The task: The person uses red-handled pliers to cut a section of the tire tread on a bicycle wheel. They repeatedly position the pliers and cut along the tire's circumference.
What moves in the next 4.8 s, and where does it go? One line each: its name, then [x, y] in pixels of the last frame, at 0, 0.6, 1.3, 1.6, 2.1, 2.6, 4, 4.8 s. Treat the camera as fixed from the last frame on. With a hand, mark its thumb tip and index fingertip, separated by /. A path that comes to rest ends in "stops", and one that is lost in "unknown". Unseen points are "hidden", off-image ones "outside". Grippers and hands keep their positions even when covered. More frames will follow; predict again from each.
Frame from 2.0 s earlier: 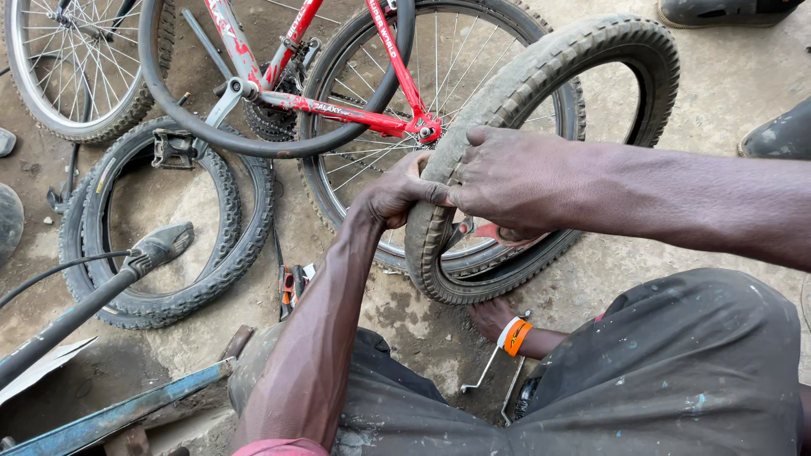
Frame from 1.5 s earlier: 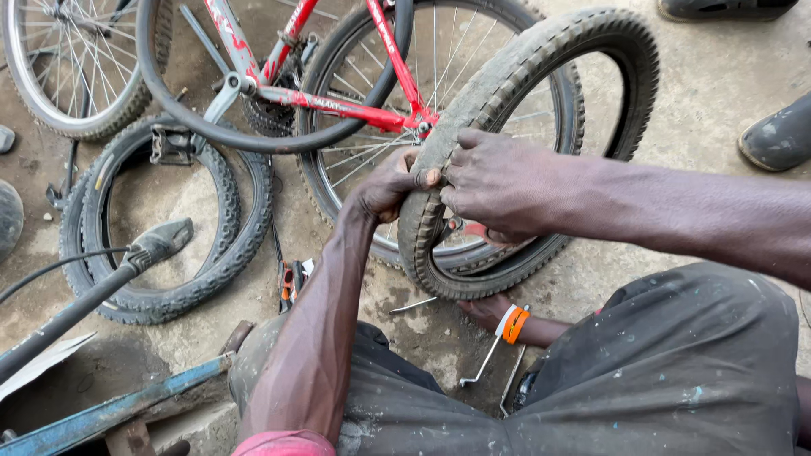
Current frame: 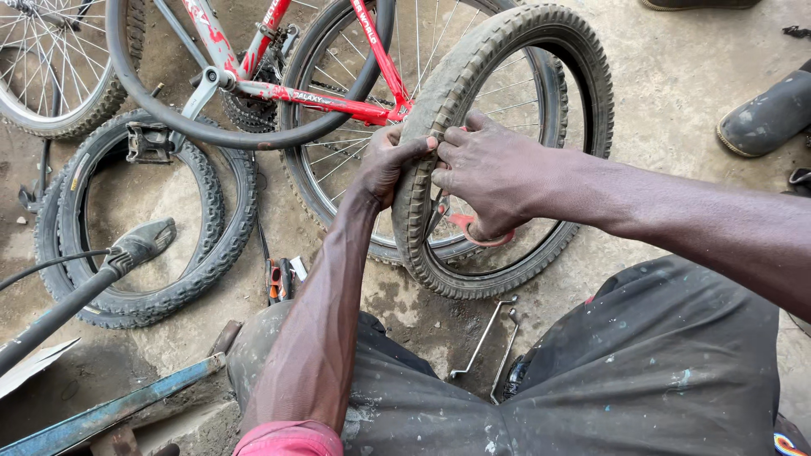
worn knobby bicycle tire: [503, 152] [521, 154] [523, 156] [512, 158] [512, 169] [505, 161] [499, 173] [512, 155]
red-handled scissors: [466, 224] [457, 204] [462, 213] [464, 218] [518, 183] [519, 197] [464, 179] [468, 174]
left hand: [446, 144]/[441, 139] [447, 146]/[441, 141] [448, 155]/[440, 148] [447, 142]/[440, 140] [447, 154]/[444, 147] [434, 152]/[433, 145] [427, 167]/[428, 162] [441, 166]/[438, 156]
right hand: [471, 225]/[455, 180] [459, 188]/[464, 182] [459, 200]/[465, 210] [473, 219]/[460, 187] [551, 192]/[524, 161] [548, 211]/[493, 221] [472, 178]/[441, 200] [474, 179]/[443, 192]

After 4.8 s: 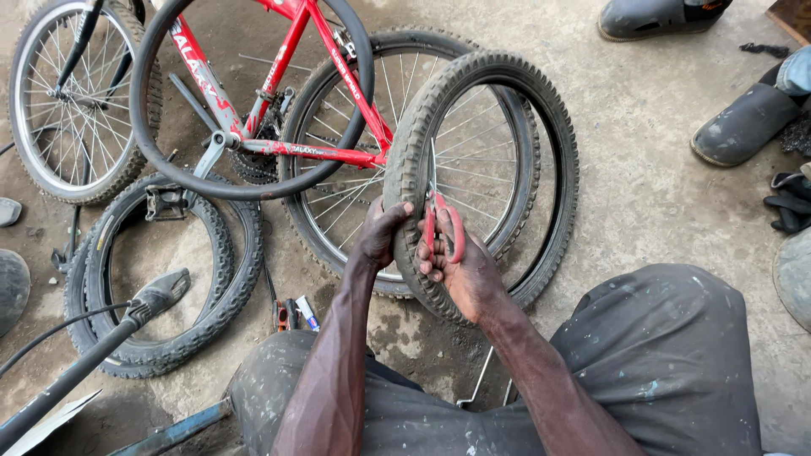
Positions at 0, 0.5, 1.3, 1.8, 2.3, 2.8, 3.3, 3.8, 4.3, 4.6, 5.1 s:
red-handled scissors: [438, 209] [442, 207] [450, 207] [450, 207] [455, 207] [449, 204] [448, 199] [452, 195] [453, 190] [446, 202] [448, 182]
left hand: [418, 203]/[416, 195] [425, 206]/[421, 197] [432, 203]/[426, 196] [434, 198]/[426, 192] [436, 198]/[431, 195] [438, 202]/[427, 196] [431, 206]/[423, 198] [432, 209]/[424, 201] [433, 208]/[426, 202] [431, 212]/[425, 204] [430, 204]/[417, 195]
right hand: [443, 214]/[419, 227] [444, 203]/[427, 222] [447, 205]/[434, 221] [459, 213]/[442, 234] [459, 209]/[445, 227] [446, 208]/[452, 220] [462, 191]/[443, 207] [457, 184]/[436, 208] [462, 183]/[444, 211] [448, 209]/[452, 218] [466, 169]/[446, 197]

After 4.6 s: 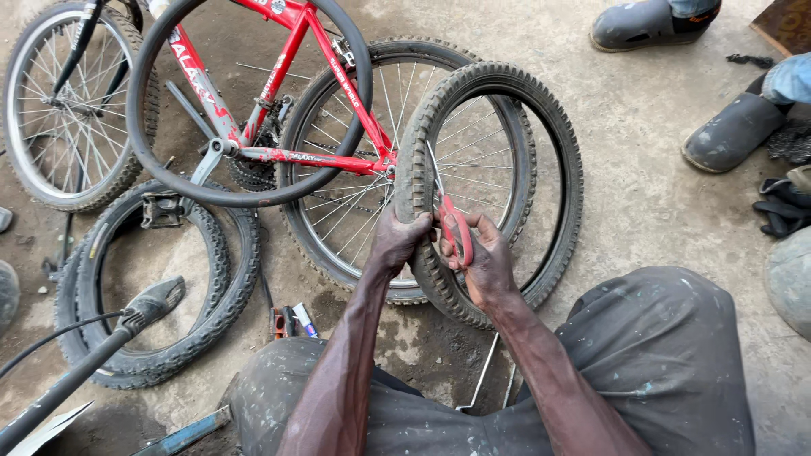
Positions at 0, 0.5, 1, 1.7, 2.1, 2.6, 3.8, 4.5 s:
worn knobby bicycle tire: [489, 195] [484, 192] [485, 193] [482, 190] [475, 183] [476, 183] [474, 216] [475, 219]
red-handled scissors: [447, 208] [450, 188] [448, 198] [459, 175] [441, 168] [434, 154] [471, 182] [458, 182]
left hand: [431, 218]/[425, 210] [431, 210]/[417, 201] [433, 209]/[421, 199] [412, 184]/[412, 181] [408, 163]/[403, 161] [407, 195]/[395, 145] [395, 172]/[390, 159] [413, 181]/[401, 168]
right hand: [449, 214]/[453, 224] [468, 175]/[447, 203] [455, 192]/[440, 211] [439, 206]/[454, 183] [427, 193]/[429, 177] [427, 183]/[429, 162] [488, 180]/[459, 195] [471, 177]/[451, 200]

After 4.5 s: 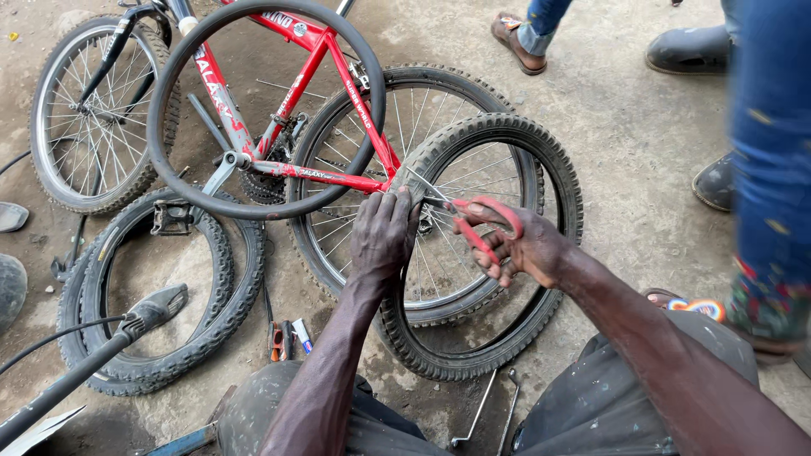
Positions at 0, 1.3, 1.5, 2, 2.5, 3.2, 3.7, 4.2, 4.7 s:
worn knobby bicycle tire: [479, 246] [481, 244] [482, 243] [492, 238] [493, 236] [487, 242] [498, 243] [488, 243] [484, 239]
red-handled scissors: [464, 209] [460, 215] [458, 210] [466, 204] [470, 203] [467, 215] [475, 224] [468, 218] [464, 215]
left hand: [419, 204]/[407, 191] [425, 212]/[416, 206] [429, 210]/[421, 205] [440, 200]/[434, 201] [440, 198]/[435, 193] [437, 204]/[435, 208] [446, 214]/[442, 224] [438, 209]/[434, 215] [431, 208]/[428, 217]
right hand: [476, 205]/[456, 226] [474, 228]/[466, 236] [467, 220]/[461, 236] [477, 214]/[470, 228] [485, 219]/[471, 219] [483, 231]/[469, 228] [490, 241]/[476, 222] [482, 242]/[468, 232] [479, 237]/[467, 229]

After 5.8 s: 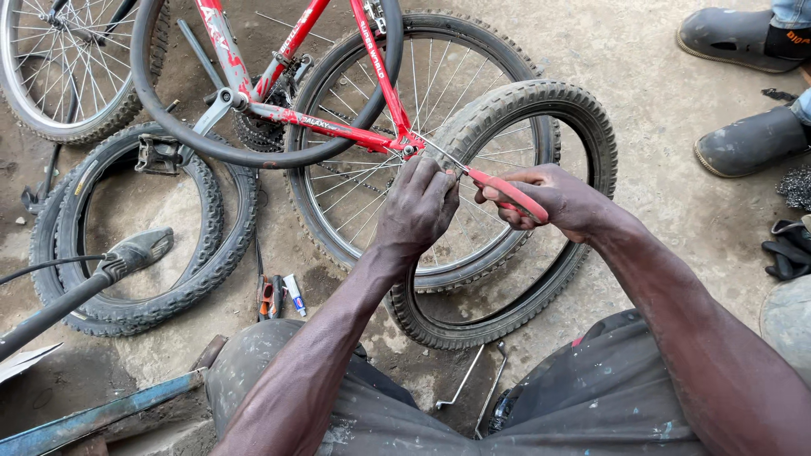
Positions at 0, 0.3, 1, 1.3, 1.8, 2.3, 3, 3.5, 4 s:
red-handled scissors: [479, 177] [486, 185] [478, 194] [478, 192] [473, 193] [475, 190] [477, 190] [469, 187] [484, 200]
left hand: [456, 177]/[451, 185] [453, 171]/[446, 177] [438, 181]/[434, 185] [438, 183]/[439, 172] [439, 184]/[443, 188] [443, 187]/[448, 183] [431, 168]/[435, 162] [439, 183]/[443, 189] [433, 176]/[440, 178]
right hand: [495, 194]/[485, 202] [501, 210]/[488, 201] [496, 219]/[484, 205] [493, 213]/[480, 199] [484, 215]/[477, 218] [485, 210]/[477, 202] [485, 212]/[478, 200] [477, 201]/[475, 208] [493, 220]/[482, 209]

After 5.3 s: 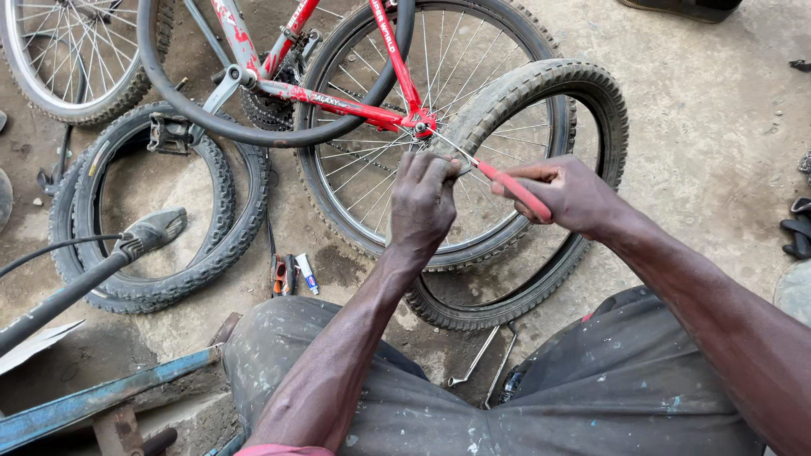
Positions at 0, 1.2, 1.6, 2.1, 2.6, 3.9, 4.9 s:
worn knobby bicycle tire: [514, 195] [523, 160] [513, 163] [499, 160] [511, 176] [552, 230] [422, 81]
red-handled scissors: [488, 171] [531, 161] [517, 164] [506, 157] [511, 192] [557, 284] [490, 240]
left hand: [458, 166]/[458, 172] [467, 159]/[451, 87] [460, 155]/[437, 90] [466, 155]/[467, 164] [444, 129]/[442, 144] [518, 221]/[514, 266] [451, 182]/[438, 185]
right hand: [505, 189]/[498, 181] [539, 185]/[516, 169] [525, 189]/[510, 167] [513, 184]/[504, 159] [518, 221]/[509, 188] [568, 315]/[543, 295] [491, 262]/[473, 237]

